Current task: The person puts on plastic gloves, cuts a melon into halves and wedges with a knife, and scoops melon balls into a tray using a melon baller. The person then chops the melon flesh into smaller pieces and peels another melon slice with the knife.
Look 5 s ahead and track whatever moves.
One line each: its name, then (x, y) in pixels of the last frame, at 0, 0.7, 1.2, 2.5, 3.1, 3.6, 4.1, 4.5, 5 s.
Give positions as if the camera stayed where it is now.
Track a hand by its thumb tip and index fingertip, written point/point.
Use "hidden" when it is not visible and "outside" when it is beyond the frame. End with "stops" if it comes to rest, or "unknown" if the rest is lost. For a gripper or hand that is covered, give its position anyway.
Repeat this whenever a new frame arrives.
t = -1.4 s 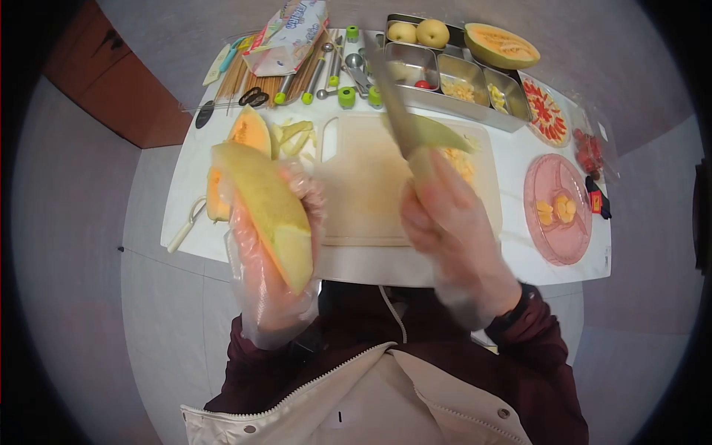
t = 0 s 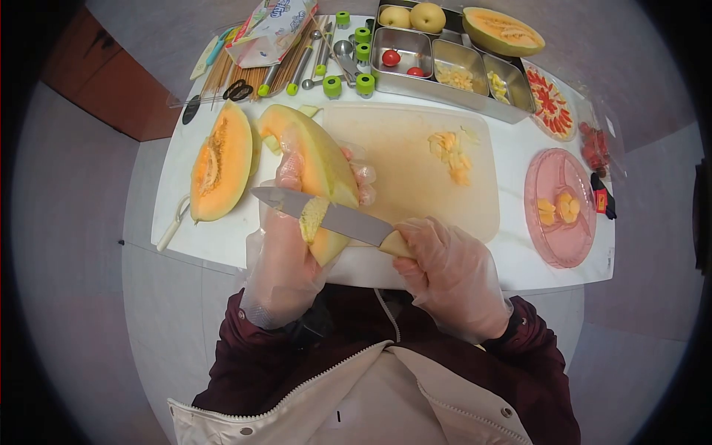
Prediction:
melon wedge: (317, 178) (329, 174) (336, 176) (252, 197) (238, 195) (235, 194) (236, 199) (222, 196) (238, 192)
kitchen knife with a pale handle: (356, 226) (364, 214) (363, 209) (250, 144) (230, 140) (233, 139) (232, 143) (245, 150) (240, 131)
left hand: (283, 149)/(343, 151) (296, 154)/(358, 159) (318, 171)/(364, 160) (221, 175)/(270, 166) (204, 182)/(250, 164) (206, 172)/(243, 158) (204, 177)/(253, 169) (190, 183)/(236, 165) (213, 181)/(245, 158)
right hand: (402, 263)/(399, 230) (407, 258)/(406, 225) (395, 249)/(402, 218) (287, 170)/(295, 155) (262, 161)/(242, 125) (276, 169)/(243, 129) (289, 171)/(242, 127) (302, 183)/(258, 136) (276, 153)/(250, 114)

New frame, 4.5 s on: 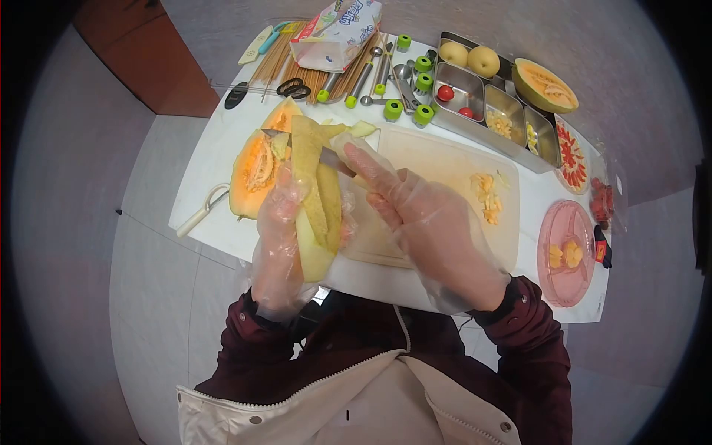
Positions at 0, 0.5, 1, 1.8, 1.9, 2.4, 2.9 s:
melon wedge: (316, 206) (317, 201) (318, 193) (319, 176) (325, 177) (355, 178) (348, 177)
kitchen knife with a pale handle: (330, 160) (322, 137) (339, 104) (340, 226) (351, 222) (374, 222) (374, 218)
left hand: (288, 185)/(329, 176) (302, 186)/(321, 166) (314, 182)/(320, 155) (340, 200)/(300, 134) (340, 198)/(306, 137) (405, 192)/(387, 130) (358, 206)/(339, 150)
right hand: (379, 204)/(352, 150) (354, 169)/(336, 123) (372, 139)/(359, 100) (392, 263)/(363, 215) (403, 263)/(375, 212) (421, 260)/(400, 212) (427, 254)/(400, 203)

